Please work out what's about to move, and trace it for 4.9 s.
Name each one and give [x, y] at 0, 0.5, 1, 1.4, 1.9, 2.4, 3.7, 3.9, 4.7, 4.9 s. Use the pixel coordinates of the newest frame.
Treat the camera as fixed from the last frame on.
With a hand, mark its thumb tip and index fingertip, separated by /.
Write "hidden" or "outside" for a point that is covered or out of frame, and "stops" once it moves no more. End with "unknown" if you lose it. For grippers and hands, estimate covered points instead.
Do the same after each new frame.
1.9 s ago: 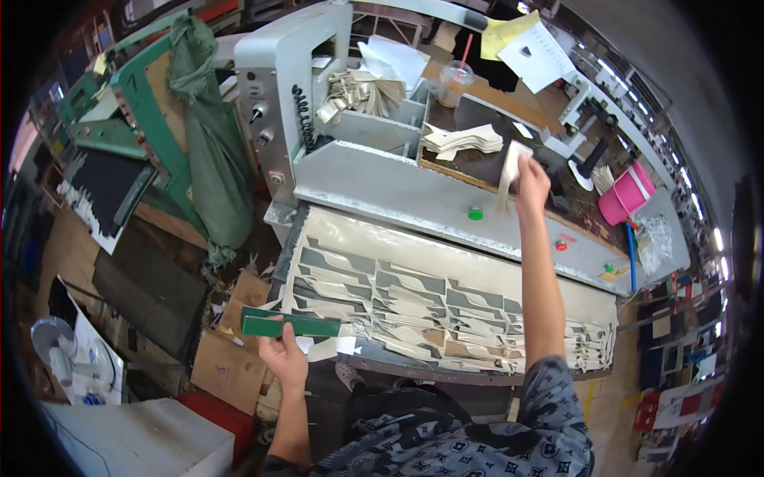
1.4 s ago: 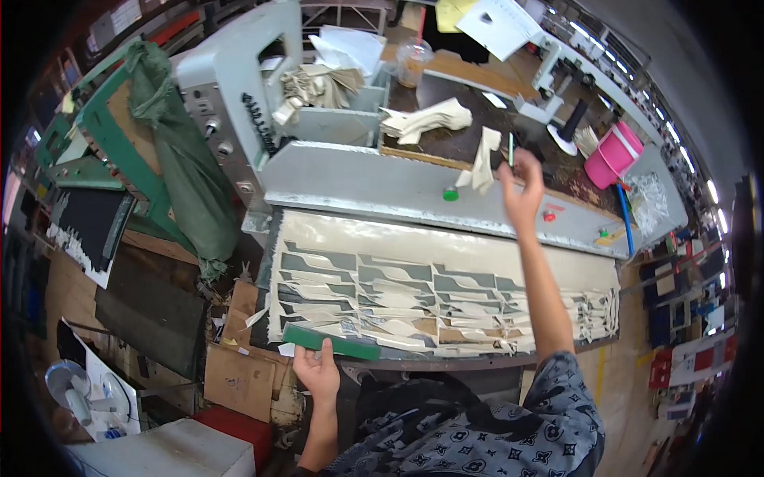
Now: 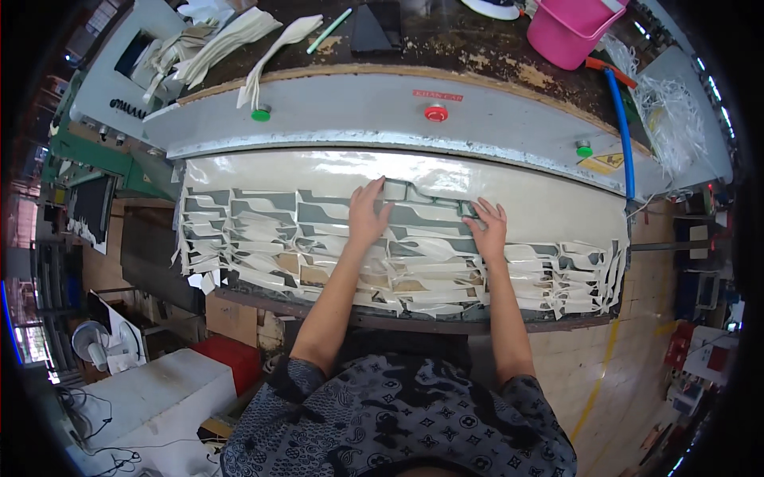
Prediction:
green metal cutting die: [427, 199] [422, 206] [434, 200] [444, 200] [436, 197] [444, 187] [424, 190] [426, 189] [440, 180] [434, 183]
left hand: [391, 208]/[381, 180] [389, 207]/[381, 180] [387, 208]/[379, 181] [384, 210]/[372, 178] [386, 208]/[379, 181] [389, 213]/[378, 200] [393, 211]/[378, 187] stops
right hand: [463, 220]/[471, 204] [462, 223]/[471, 208] [459, 226]/[469, 208] [458, 227]/[467, 209] [460, 226]/[468, 210] [452, 234]/[457, 212] [460, 226]/[471, 222] stops

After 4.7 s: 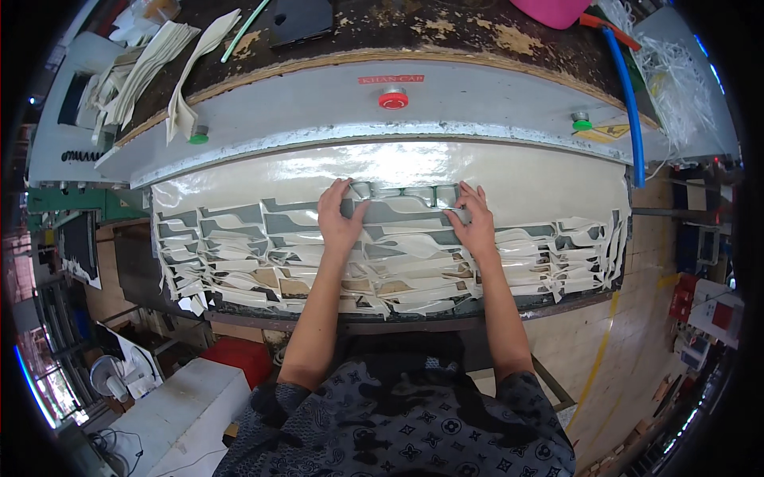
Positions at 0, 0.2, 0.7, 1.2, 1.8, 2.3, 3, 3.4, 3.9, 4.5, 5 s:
green metal cutting die: [403, 196] [397, 199] [400, 199] [466, 246] [466, 246] [466, 246] [466, 246] [385, 197] [210, 308] [252, 347] [345, 247]
cream cut strip: hidden hidden hidden hidden hidden hidden hidden hidden [462, 201] [427, 211] [456, 192]
large cream sheet with cutouts: [389, 229] [389, 229] [389, 229] [398, 182] [397, 195] [397, 195] [400, 201] [372, 222] stops
sliding press table with dark metal edge: [392, 324] [392, 324] [392, 324] [394, 279] [388, 272] [391, 268] [397, 292] [385, 313] stops
left hand: [366, 204]/[349, 180] [367, 203]/[351, 180] [362, 199]/[339, 174] [213, 141]/[211, 152] [199, 140]/[213, 160] [368, 287]/[356, 269] [373, 301]/[362, 288] [441, 224]/[438, 196] [309, 267]/[281, 252] [332, 269]/[337, 254] [394, 184]/[396, 179]
right hand: [448, 211]/[458, 206] [449, 210]/[460, 206] [448, 215]/[459, 203] [413, 295]/[412, 277] [408, 288]/[413, 277] [435, 289]/[449, 270] [440, 300]/[453, 283] [450, 246]/[466, 213] [445, 207]/[466, 195] [435, 228]/[446, 210] [476, 194]/[476, 194]

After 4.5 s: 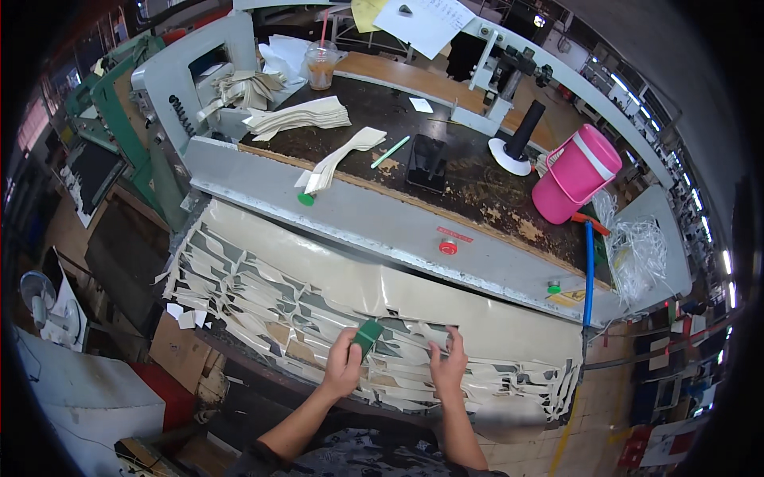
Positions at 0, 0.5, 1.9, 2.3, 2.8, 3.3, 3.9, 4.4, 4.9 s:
green metal cutting die: [365, 339] [369, 334] [475, 384] [442, 392] [295, 346] [318, 313] [470, 335] [487, 335] [487, 335]
cream cut strip: [427, 333] [447, 329] [453, 368] [453, 367] [492, 200] [464, 149] stops
large cream sheet with cutouts: [368, 330] [368, 330] [368, 330] [368, 330] [368, 330] [368, 330] [368, 330] [368, 330] [348, 325]
left hand: [360, 343]/[364, 335] [408, 306]/[407, 305] [456, 385]/[458, 368] [421, 379]/[422, 372] [309, 338]/[303, 336] [318, 313]/[295, 301] [459, 327]/[445, 323] [290, 304]/[276, 305] [214, 234]/[206, 234]
right hand: [433, 345]/[445, 334] [465, 332]/[464, 332] [462, 372]/[462, 360] [488, 355]/[482, 353] [521, 165]/[517, 161] [381, 331]/[391, 306] [500, 341]/[499, 332] [504, 351]/[516, 332] [513, 356]/[529, 348]

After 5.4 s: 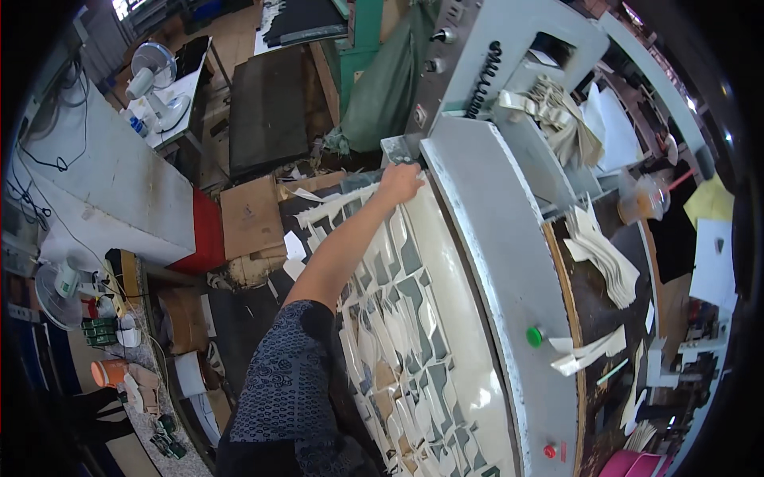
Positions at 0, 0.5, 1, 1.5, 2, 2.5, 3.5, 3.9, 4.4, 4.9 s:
large cream sheet with cutouts: [418, 340] [415, 338] [422, 412] [422, 412] [422, 412] [422, 412] [422, 412] [422, 412] [449, 419] [457, 443]
sliding press table with dark metal edge: [338, 382] [338, 382] [338, 382] [338, 382] [338, 382] [338, 382] [338, 382] [338, 382] [358, 381] [377, 392]
left hand: [423, 183]/[413, 174] [420, 174]/[410, 169] [435, 303]/[436, 287] [472, 466]/[495, 453] [457, 467]/[472, 456] [458, 469]/[470, 458] [457, 467]/[467, 458] [458, 474]/[471, 464] outside outside

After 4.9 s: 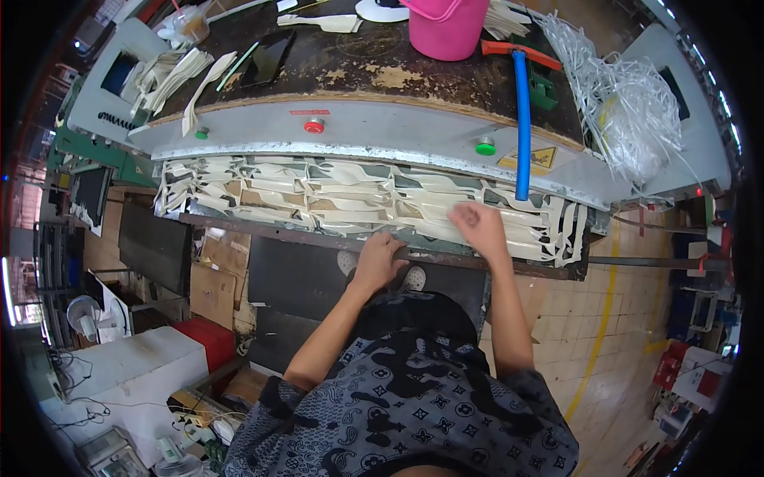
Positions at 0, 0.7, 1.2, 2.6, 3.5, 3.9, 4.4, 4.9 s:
green metal cutting die: hidden hidden [432, 165] [378, 126] [386, 211] [376, 200] [271, 218] [219, 231]
cream cut strip: hidden hidden hidden hidden [536, 172] [439, 173] [316, 190] [232, 221]
sliding press table with dark metal edge: [337, 242] [320, 230] [334, 258] [318, 275] stops
left hand: [407, 263]/[405, 244] [414, 261]/[410, 244] [433, 237]/[428, 225] [369, 115]/[349, 102] [394, 218]/[387, 196] [382, 201]/[344, 164] [274, 234]/[255, 215] [221, 242]/[212, 227]
right hand: [451, 215]/[459, 210] [453, 264]/[465, 251] [460, 255]/[468, 249] [430, 182]/[452, 151] [549, 170]/[513, 156] [429, 166]/[418, 163] [310, 169]/[305, 173] [235, 182]/[230, 210]

